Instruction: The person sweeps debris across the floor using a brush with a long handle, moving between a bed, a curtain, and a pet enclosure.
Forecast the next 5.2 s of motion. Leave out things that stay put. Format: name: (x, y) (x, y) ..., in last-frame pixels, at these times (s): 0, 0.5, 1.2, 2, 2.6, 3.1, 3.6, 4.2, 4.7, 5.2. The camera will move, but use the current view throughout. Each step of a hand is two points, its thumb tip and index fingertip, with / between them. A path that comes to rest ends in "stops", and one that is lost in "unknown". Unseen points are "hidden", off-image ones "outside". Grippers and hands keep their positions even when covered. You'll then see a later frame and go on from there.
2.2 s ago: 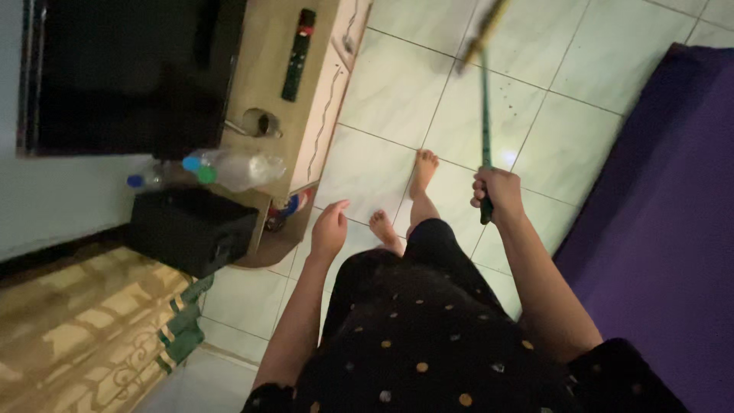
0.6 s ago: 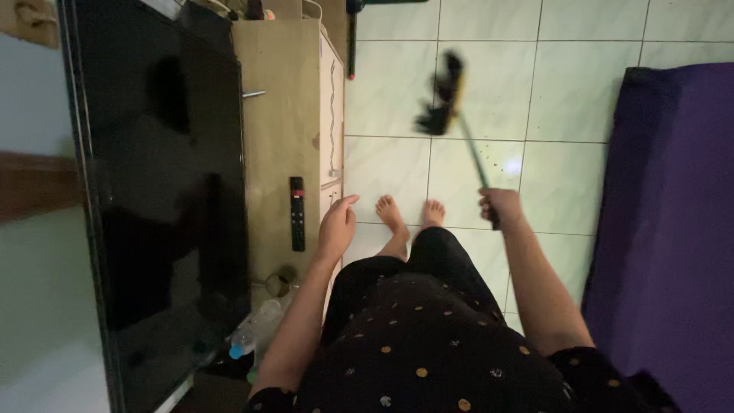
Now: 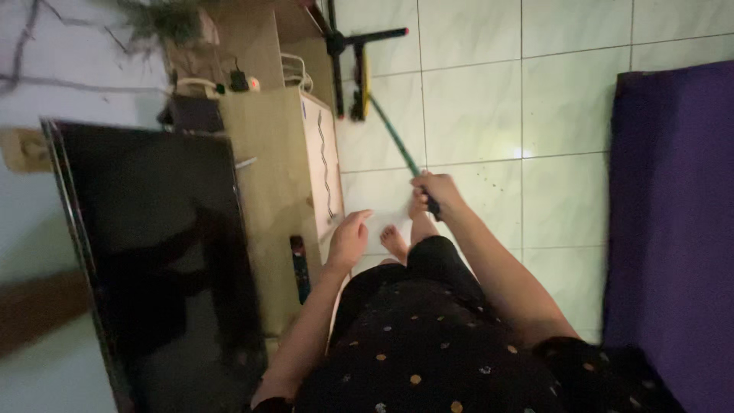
green-handled broom with black bristles: (385, 120) (514, 94) (502, 120) (455, 278) (525, 159) (537, 334) (531, 219) (577, 333) (582, 237) (647, 148)
left hand: (363, 224)/(371, 211) (386, 179)/(394, 166) (419, 133)/(430, 131) (437, 133)/(448, 138) (441, 139)/(450, 144) (494, 195)/(502, 200) (518, 211)/(524, 215) (542, 195)/(549, 198) (566, 134)/(574, 139) (586, 152)/(596, 158)
right hand: (417, 179)/(421, 188) (508, 155)/(510, 160) (467, 193)/(469, 197) (430, 270)/(429, 271) (452, 202)/(449, 203) (462, 341)/(461, 341) (484, 243)/(463, 249) (514, 357)/(515, 358) (509, 244)/(514, 248) (579, 218)/(577, 212)

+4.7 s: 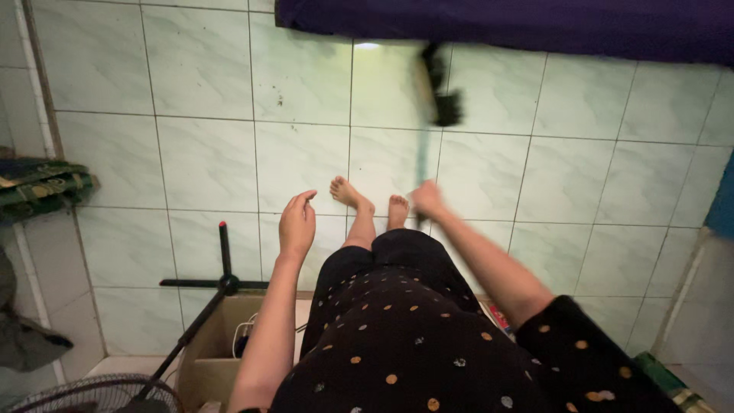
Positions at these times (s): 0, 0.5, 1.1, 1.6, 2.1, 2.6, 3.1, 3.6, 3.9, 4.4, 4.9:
green-handled broom with black bristles: (424, 128) (330, 127) (594, 176) (515, 131) (373, 122) (366, 140) (277, 80) (296, 56) (246, 9) (293, 165) (296, 111)
left hand: (307, 203)/(314, 190) (326, 190)/(333, 176) (422, 172)/(429, 161) (412, 186)/(417, 174) (353, 203)/(357, 190) (284, 224)/(284, 210) (280, 237)/(277, 222) (306, 169)/(300, 155) (312, 175)/(304, 164) (308, 184)/(301, 174) (310, 203)/(300, 194)
right hand: (419, 203)/(424, 199) (388, 203)/(385, 190) (597, 240)/(600, 239) (512, 189)/(516, 196) (431, 186)/(425, 179) (408, 185)/(413, 191) (357, 121)/(358, 120) (356, 79)/(364, 80) (322, 43)/(325, 40) (374, 96)/(374, 100) (353, 67)/(361, 66)

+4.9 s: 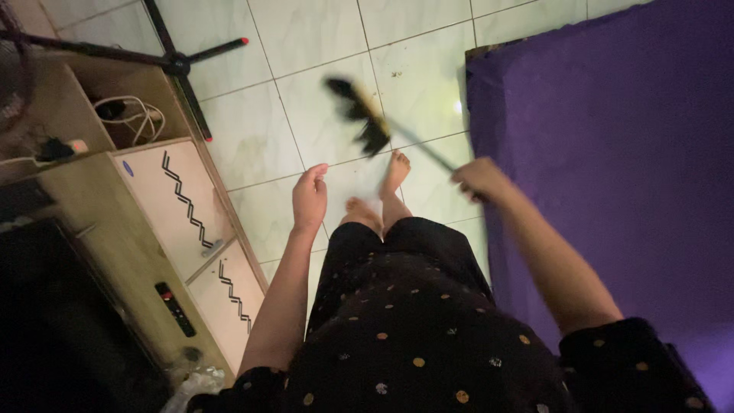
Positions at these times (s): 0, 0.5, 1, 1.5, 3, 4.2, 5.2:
green-handled broom with black bristles: (399, 130) (462, 56) (420, 112) (259, 95) outside outside outside
left hand: (319, 178)/(324, 166) (319, 182)/(323, 171) (298, 174)/(303, 164) (244, 185)/(249, 172) (181, 55)/(182, 38) outside outside
right hand: (452, 177)/(454, 181) (479, 135)/(482, 143) (447, 175)/(449, 183) (342, 173)/(342, 175) (206, 4)/(212, 9) outside outside

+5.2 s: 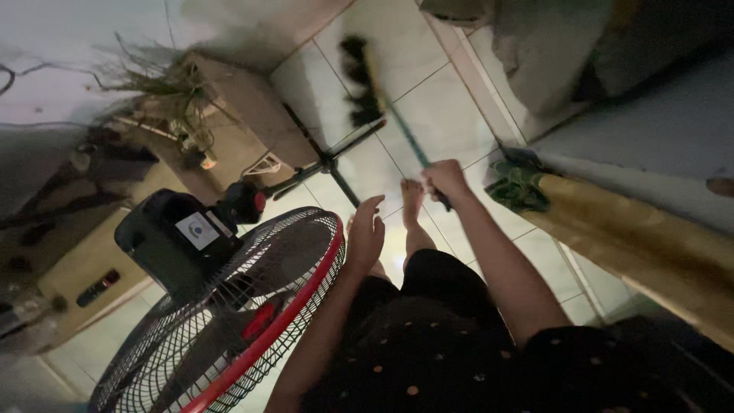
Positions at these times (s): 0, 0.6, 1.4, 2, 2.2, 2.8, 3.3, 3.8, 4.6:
green-handled broom with black bristles: (396, 115) (336, 116) (389, 43) (401, 90) (420, 96) (442, 260) (469, 265) (461, 358) (465, 367)
left hand: (379, 220)/(382, 196) (374, 230)/(377, 208) (380, 232)/(385, 212) (377, 251)/(382, 235) (380, 260)/(388, 245) (347, 297)/(360, 284) (370, 320)/(389, 315) (390, 352)/(406, 349) (405, 373)/(418, 377)
right hand: (421, 174)/(424, 180) (364, 148)/(370, 154) (413, 121)/(419, 132) (393, 167)/(394, 173) (413, 155)/(413, 159) (408, 310)/(403, 319) (436, 298)/(432, 301) (399, 402)/(394, 406) (413, 394)/(411, 400)

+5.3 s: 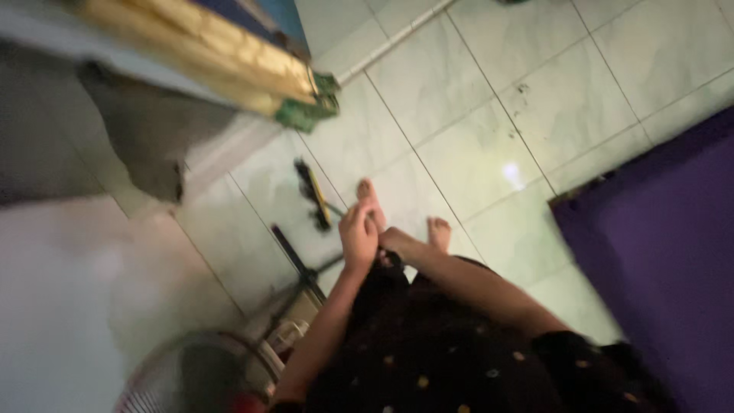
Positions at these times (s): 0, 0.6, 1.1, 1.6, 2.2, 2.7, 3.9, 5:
green-handled broom with black bristles: (338, 212) (438, 99) (418, 122) (422, 93) (565, 16) outside outside outside
left hand: (368, 214)/(372, 204) (328, 168)/(339, 155) (347, 153)/(362, 143) (357, 99)/(371, 88) (387, 65)/(402, 52) outside outside outside
right hand: (370, 241)/(377, 248) (435, 157)/(440, 163) (444, 204)/(435, 205) (431, 146)/(431, 152) (540, 106)/(531, 105) (486, 50)/(485, 56) (514, 37)/(508, 41) (559, 3)/(557, 5)

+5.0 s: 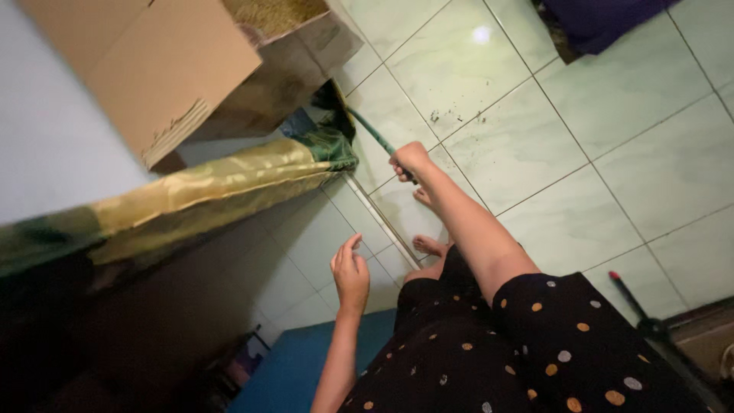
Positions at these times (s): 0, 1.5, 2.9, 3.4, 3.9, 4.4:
green-handled broom with black bristles: (367, 127) (383, 162) (516, 175) (553, 255) (554, 136) (511, 182)
left hand: (357, 256)/(358, 236) (378, 279)/(379, 264) (504, 299)/(503, 282) (544, 272)/(547, 252) (539, 282)/(537, 263) (498, 272)/(497, 257)
right hand: (391, 159)/(394, 163) (454, 199)/(459, 202) (587, 213)/(595, 219) (672, 262)/(674, 265) (635, 150)/(648, 153) (623, 202)/(627, 209)

